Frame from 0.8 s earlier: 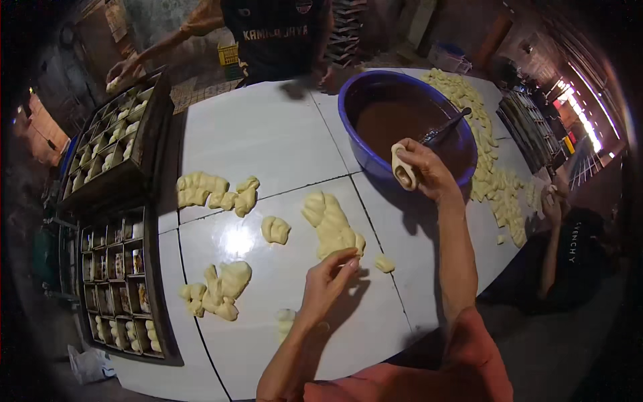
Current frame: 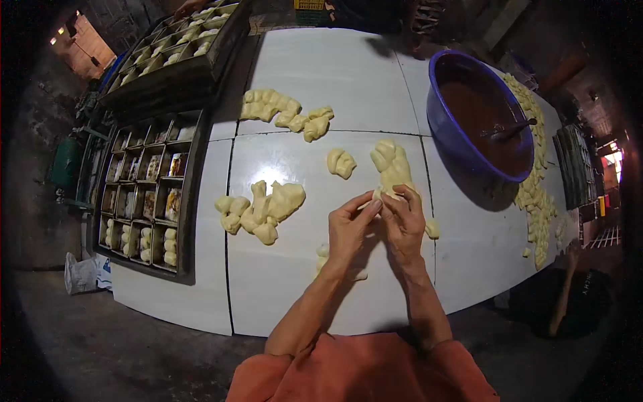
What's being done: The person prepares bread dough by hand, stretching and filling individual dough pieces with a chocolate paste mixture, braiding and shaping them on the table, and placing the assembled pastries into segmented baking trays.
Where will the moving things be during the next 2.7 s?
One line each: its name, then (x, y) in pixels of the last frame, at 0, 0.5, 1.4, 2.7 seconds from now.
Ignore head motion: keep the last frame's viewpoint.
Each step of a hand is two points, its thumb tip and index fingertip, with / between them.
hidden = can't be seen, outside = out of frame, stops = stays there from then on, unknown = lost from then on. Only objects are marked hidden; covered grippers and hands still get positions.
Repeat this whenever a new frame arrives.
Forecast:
chocolate-filled dough piece: (380, 195) (373, 210) (362, 244) (358, 260)
small plain dough piece: (403, 211) (403, 211) (403, 211) (386, 203)
left hand: (375, 202)/(376, 198) (374, 200)/(373, 196) (359, 231)/(362, 230) (350, 186)/(346, 163)
right hand: (380, 210)/(385, 194) (377, 219)/(377, 204) (371, 244)/(371, 234) (398, 194)/(401, 186)

